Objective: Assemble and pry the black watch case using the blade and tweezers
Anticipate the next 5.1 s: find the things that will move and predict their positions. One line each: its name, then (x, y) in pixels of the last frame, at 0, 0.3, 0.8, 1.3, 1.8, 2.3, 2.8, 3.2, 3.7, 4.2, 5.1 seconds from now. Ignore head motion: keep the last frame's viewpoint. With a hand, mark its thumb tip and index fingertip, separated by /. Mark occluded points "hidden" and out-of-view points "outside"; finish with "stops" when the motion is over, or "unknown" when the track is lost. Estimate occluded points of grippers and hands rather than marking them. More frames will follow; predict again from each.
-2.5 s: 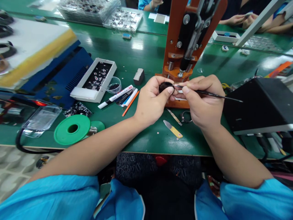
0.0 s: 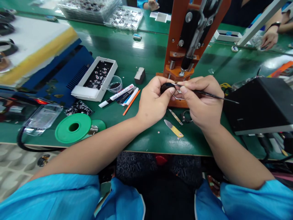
black tweezers: (207, 94) (207, 94) (209, 85) (212, 84) (210, 87) (209, 89) (208, 92) (208, 92) (208, 92) (208, 91) (208, 89)
right hand: (181, 89)/(186, 91) (181, 89)/(187, 89) (191, 81)/(189, 78) (192, 81)/(193, 81) (184, 84)/(188, 84) (182, 86)/(185, 86) (181, 88)/(184, 88) (181, 89)/(184, 89) (181, 88)/(185, 89) (182, 88)/(184, 89) (183, 87)/(186, 88)

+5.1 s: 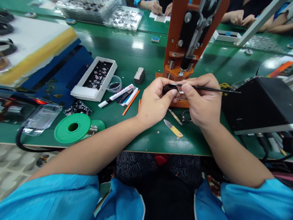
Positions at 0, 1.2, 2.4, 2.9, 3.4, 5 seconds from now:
black round watch case: (169, 89) (168, 88) (175, 92) (151, 161) (28, 200) outside
black tweezers: (207, 89) (216, 83) (202, 89) (195, 93) (189, 97) (157, 128)
left hand: (184, 90)/(175, 87) (177, 89)/(172, 84) (170, 90)/(180, 83) (151, 160)/(156, 151) (38, 185)/(44, 171) (17, 1)/outside
right hand: (183, 87)/(185, 87) (200, 72)/(197, 76) (189, 74)/(182, 77) unknown

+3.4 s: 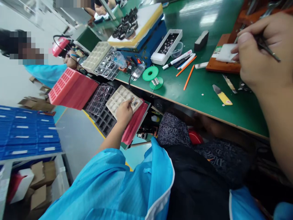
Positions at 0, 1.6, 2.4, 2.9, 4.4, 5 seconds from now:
black round watch case: (130, 103) (128, 109) hidden hidden hidden hidden
black tweezers: (262, 44) (203, 91) stops
metal watch case ring: hidden hidden (257, 24) (242, 31) (238, 43) (249, 50)
black round watch screen: hidden hidden (258, 23) (243, 30) (239, 42) (250, 48)
left hand: (130, 106)/(132, 102) outside (245, 33)/(240, 37) (235, 29)/(229, 35) (239, 37)/(226, 44) (228, 49)/(226, 50)
right hand: (241, 40)/(233, 39) (212, 68)/(205, 67) (263, 34)/(262, 10) (238, 49)/(255, 15) (230, 58)/(242, 34) (243, 60)/(252, 46)

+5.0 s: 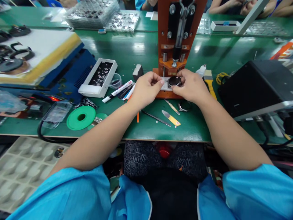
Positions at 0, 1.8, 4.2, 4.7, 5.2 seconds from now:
metal watch case ring: (174, 82) (175, 85) (167, 84) stops
black round watch screen: (174, 81) (175, 84) (167, 82) stops
metal press lever: (183, 11) hidden hidden hidden outside

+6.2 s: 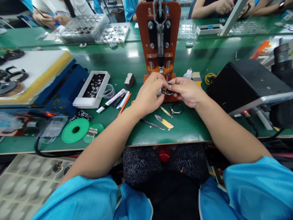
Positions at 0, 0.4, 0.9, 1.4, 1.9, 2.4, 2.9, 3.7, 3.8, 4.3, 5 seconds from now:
metal watch case ring: (168, 89) (168, 87) (168, 88) (170, 87) (170, 82) (168, 85) (168, 85) (158, 85) (162, 91) (163, 92) (164, 94)
black round watch screen: (168, 89) (168, 87) (168, 88) (170, 86) (171, 81) (169, 85) (168, 85) (174, 78) (175, 74) (172, 76) (175, 74)
left hand: (160, 94)/(166, 89) (168, 84)/(161, 87) (171, 84)/(163, 88) (170, 82)/(161, 89) (166, 79)/(161, 83) (162, 78)/(162, 84) (161, 76)/(159, 82) (158, 85)/(155, 82) (157, 90)/(158, 87) (157, 97)/(161, 97) (159, 100)/(158, 93)
right hand: (166, 87)/(168, 87) (162, 85)/(169, 84) (165, 86)/(168, 87) (169, 89)/(169, 89) (166, 81)/(172, 81) (164, 85)/(168, 84) (163, 88)/(166, 83) (171, 85)/(177, 79) (171, 81)/(180, 76) (175, 82)/(177, 77) (175, 82)/(177, 77)

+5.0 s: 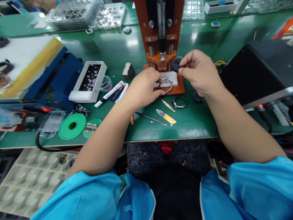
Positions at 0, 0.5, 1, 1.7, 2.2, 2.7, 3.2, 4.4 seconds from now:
black round watch screen: (178, 64) (167, 75) (166, 74) (168, 75) (154, 75) stops
left hand: (161, 93)/(160, 85) (168, 77)/(164, 69) (166, 75)/(160, 73) (167, 78)/(162, 77) (150, 78)/(148, 73) (149, 82)/(147, 77) stops
right hand: (179, 72)/(181, 66) (166, 82)/(172, 69) (173, 72)/(174, 70) (173, 74)/(173, 74) (175, 71)/(176, 72) (171, 77)/(171, 78) (168, 80)/(167, 80) (167, 80)/(167, 82)

